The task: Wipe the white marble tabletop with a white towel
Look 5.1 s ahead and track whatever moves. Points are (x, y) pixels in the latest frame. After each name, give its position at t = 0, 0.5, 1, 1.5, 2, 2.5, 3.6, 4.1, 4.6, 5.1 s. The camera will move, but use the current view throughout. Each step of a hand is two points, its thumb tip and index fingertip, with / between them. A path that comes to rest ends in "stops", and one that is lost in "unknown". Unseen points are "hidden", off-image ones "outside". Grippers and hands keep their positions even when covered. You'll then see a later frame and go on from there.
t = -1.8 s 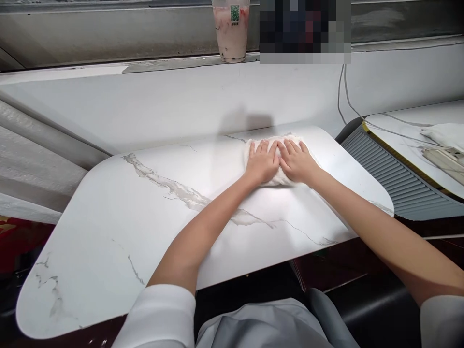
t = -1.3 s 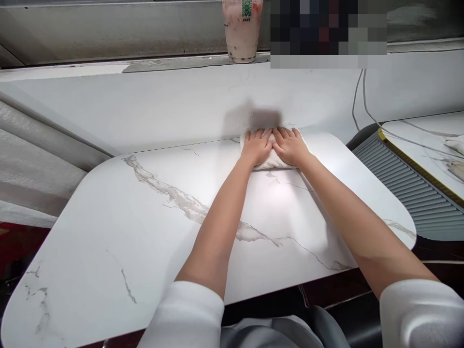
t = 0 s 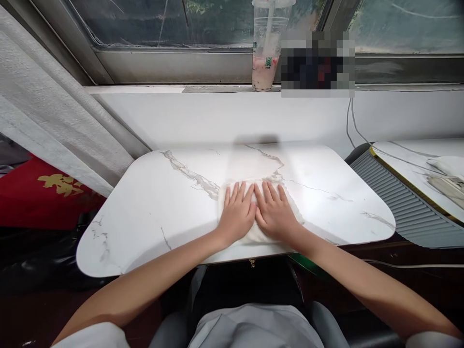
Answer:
white towel: (257, 212) (234, 166) (232, 159) (232, 190) (219, 232) (195, 180) (174, 202) (162, 237) (152, 186) (155, 167)
left hand: (253, 201)/(253, 185) (231, 158)/(232, 150) (226, 149)/(229, 143) (226, 181)/(227, 170) (211, 226)/(213, 205) (187, 175)/(189, 163) (164, 197)/(170, 182) (149, 233)/(157, 211) (144, 181)/(151, 170) (145, 160)/(154, 152)
right hand: (255, 206)/(254, 186) (234, 161)/(235, 150) (230, 153)/(231, 143) (229, 186)/(230, 170) (215, 230)/(215, 205) (191, 178)/(192, 163) (166, 202)/(170, 182) (152, 239)/(157, 210) (145, 186)/(152, 169) (147, 162)/(155, 152)

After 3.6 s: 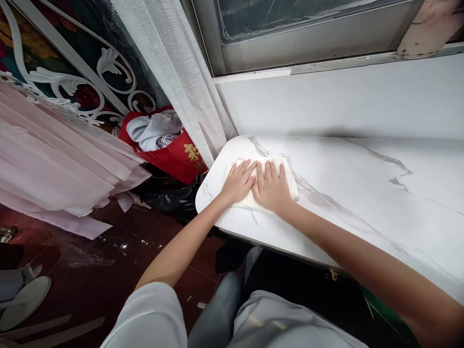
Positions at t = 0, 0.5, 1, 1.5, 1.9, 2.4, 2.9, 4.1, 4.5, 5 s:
white towel: (258, 183) (249, 210) (240, 164) (241, 148) (241, 155) (238, 198) (258, 189) (272, 148) (291, 187) (323, 230)
left hand: (252, 176)/(257, 163) (241, 203)/(246, 186) (235, 158)/(240, 150) (236, 140)/(242, 135) (237, 148)/(242, 141) (232, 192)/(235, 178) (253, 183)/(256, 168) (269, 142)/(270, 134) (288, 178)/(288, 164) (318, 222)/(317, 198)
right hand: (255, 181)/(258, 163) (244, 209)/(248, 186) (237, 163)/(242, 149) (238, 143)/(243, 134) (238, 152)/(244, 140) (234, 197)/(237, 178) (257, 186)/(258, 169) (271, 145)/(272, 135) (290, 184)/(290, 166) (322, 232)/(317, 203)

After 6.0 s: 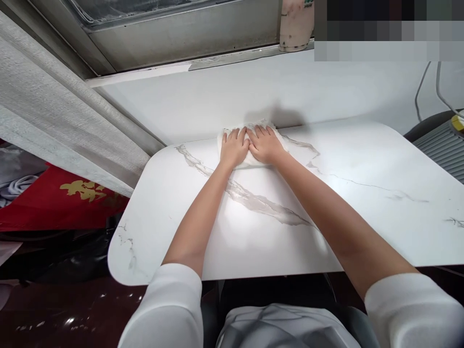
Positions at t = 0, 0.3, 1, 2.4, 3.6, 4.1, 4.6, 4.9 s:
white towel: (251, 147) (262, 163) (305, 247) (297, 160) (344, 178) (335, 140) (341, 142) (369, 175)
left hand: (245, 139)/(245, 128) (255, 156)/(254, 143) (301, 236)/(293, 207) (297, 155)/(291, 141) (348, 171)/(341, 154) (337, 132)/(331, 121) (344, 137)/(337, 125) (373, 167)/(365, 149)
right hand: (249, 143)/(248, 130) (259, 161)/(257, 145) (303, 246)/(305, 216) (299, 160)/(294, 143) (348, 176)/(343, 157) (339, 136)/(332, 124) (346, 141)/(339, 127) (377, 172)/(366, 153)

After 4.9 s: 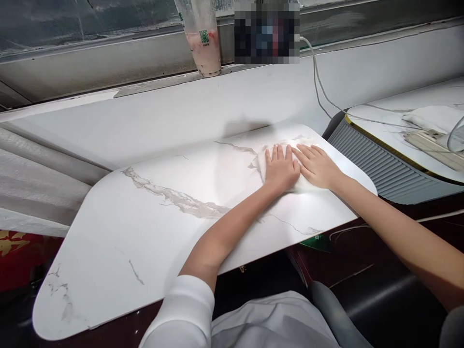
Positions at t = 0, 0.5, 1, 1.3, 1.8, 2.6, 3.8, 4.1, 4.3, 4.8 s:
white towel: (294, 167) (340, 215) (322, 174) (303, 144) (294, 134) (294, 199) (249, 147) (249, 148) (249, 160) (252, 228)
left hand: (293, 160)/(288, 147) (344, 209)/(333, 184) (320, 166)/(313, 152) (300, 137)/(297, 128) (290, 127)/(288, 120) (294, 194)/(288, 175) (243, 137)/(244, 129) (244, 141)/(244, 132) (245, 154)/(244, 144) (247, 224)/(245, 200)
right hand: (297, 164)/(291, 150) (346, 217)/(341, 191) (322, 172)/(312, 154) (302, 139)/(296, 129) (293, 127)/(288, 121) (295, 203)/(288, 176) (248, 141)/(245, 130) (248, 143)/(245, 133) (249, 158)/(247, 144) (249, 232)/(241, 201)

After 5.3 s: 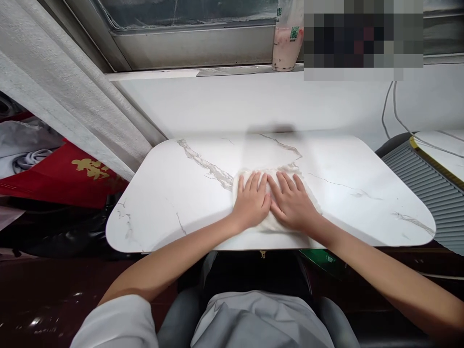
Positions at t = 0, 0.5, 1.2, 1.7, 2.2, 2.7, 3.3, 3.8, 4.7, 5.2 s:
white towel: (272, 201) (255, 154) (255, 147) (252, 180) (244, 221) (220, 168) (213, 146) (206, 160) (163, 199) (176, 152)
left hand: (267, 192)/(266, 176) (251, 148)/(251, 137) (250, 140)/(251, 132) (248, 171)/(248, 159) (237, 216)/(239, 195) (211, 164)/(213, 152) (207, 141)/(210, 133) (197, 156)/(202, 146) (153, 196)/(158, 180) (166, 150)/(172, 140)
right hand: (268, 199)/(267, 177) (254, 151)/(253, 138) (253, 142)/(253, 133) (251, 177)/(251, 159) (239, 223)/(239, 196) (214, 167)/(215, 152) (207, 142)/(209, 133) (199, 159)/(202, 145) (156, 200)/(157, 179) (167, 151)/(171, 139)

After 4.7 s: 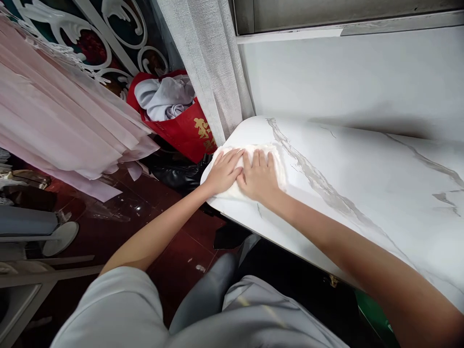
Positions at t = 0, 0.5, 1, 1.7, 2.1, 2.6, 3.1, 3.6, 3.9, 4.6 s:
white towel: (245, 173) (263, 130) (262, 127) (276, 185) (295, 210) (303, 151) (311, 135) (329, 168) (355, 225) (379, 186)
left hand: (239, 167)/(245, 153) (255, 125)/(263, 116) (257, 123)/(262, 113) (271, 178)/(273, 162) (289, 202)/(290, 181) (298, 143)/(302, 131) (312, 123)/(313, 116) (332, 159)/(332, 145) (356, 214)/(356, 192) (384, 175)/(385, 159)
right hand: (241, 172)/(246, 152) (257, 127)/(262, 115) (259, 124)/(263, 112) (274, 183)/(276, 162) (291, 210)/(293, 184) (303, 148)/(305, 132) (315, 130)/(312, 118) (333, 166)/(336, 147) (351, 221)/(358, 195) (382, 182)/(389, 161)

